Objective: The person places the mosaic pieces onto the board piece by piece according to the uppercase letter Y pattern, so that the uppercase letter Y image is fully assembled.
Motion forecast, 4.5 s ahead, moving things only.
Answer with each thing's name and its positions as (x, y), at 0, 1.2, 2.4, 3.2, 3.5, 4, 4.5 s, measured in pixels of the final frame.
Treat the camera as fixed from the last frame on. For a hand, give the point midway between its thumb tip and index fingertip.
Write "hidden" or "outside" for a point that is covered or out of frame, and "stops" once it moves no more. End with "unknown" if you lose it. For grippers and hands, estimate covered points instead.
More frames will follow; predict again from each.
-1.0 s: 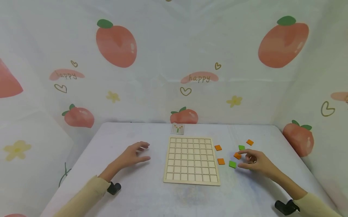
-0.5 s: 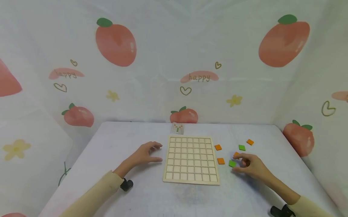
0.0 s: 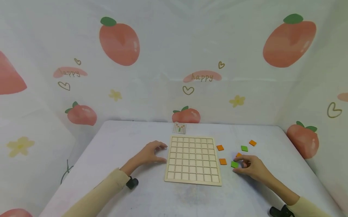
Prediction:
green square tile: (235, 165) (230, 162) (212, 162) (200, 165) (197, 166) (193, 168) (193, 169)
right hand: (233, 168) (229, 164) (211, 165) (199, 168) (195, 169) (191, 171) (190, 172)

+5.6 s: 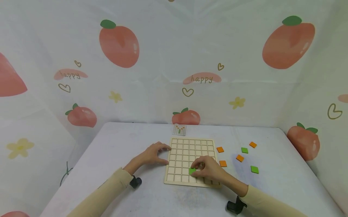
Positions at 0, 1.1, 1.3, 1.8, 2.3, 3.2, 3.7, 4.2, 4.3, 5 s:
green square tile: (254, 169) (254, 169) (254, 169) (254, 169) (254, 169) (255, 169) (253, 167) (247, 161) (246, 160) (232, 159)
right hand: (190, 174) (217, 170) (225, 169) (244, 168) (254, 166) (253, 172) (252, 170) (246, 164) (244, 162) (230, 161)

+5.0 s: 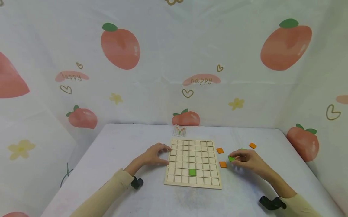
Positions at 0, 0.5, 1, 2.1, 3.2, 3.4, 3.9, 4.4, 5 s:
green square tile: (232, 159) (220, 163) (208, 163) (193, 164) stops
right hand: (230, 161) (219, 166) (206, 166) (190, 167) (189, 167) (189, 168) (192, 167) (210, 166) (230, 161)

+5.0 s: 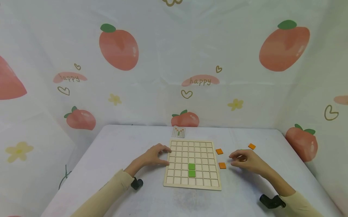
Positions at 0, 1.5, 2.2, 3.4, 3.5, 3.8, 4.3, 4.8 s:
green square tile: hidden (244, 152) (242, 152) (222, 152) (219, 153) (213, 156) (203, 157) (195, 159)
right hand: (230, 162) (243, 155) (242, 155) (221, 154) (218, 156) (212, 159) (201, 161) (194, 161)

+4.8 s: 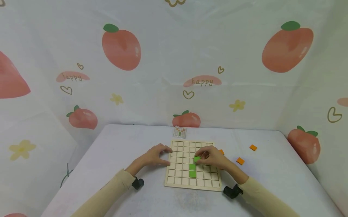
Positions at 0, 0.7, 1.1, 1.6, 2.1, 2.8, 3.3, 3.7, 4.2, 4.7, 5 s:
right hand: (195, 161) (190, 162) (190, 162) (194, 161) (210, 161) (229, 161) (233, 163) (228, 166) (224, 168) stops

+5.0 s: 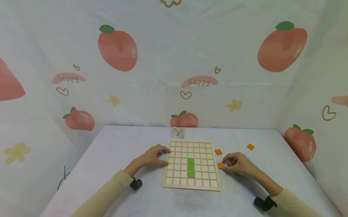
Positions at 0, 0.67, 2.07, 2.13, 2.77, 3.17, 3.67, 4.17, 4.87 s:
orange square tile: (221, 166) (217, 160) (191, 152) (190, 151) (180, 147) stops
right hand: (222, 168) (218, 162) (191, 153) (189, 153) (179, 148) stops

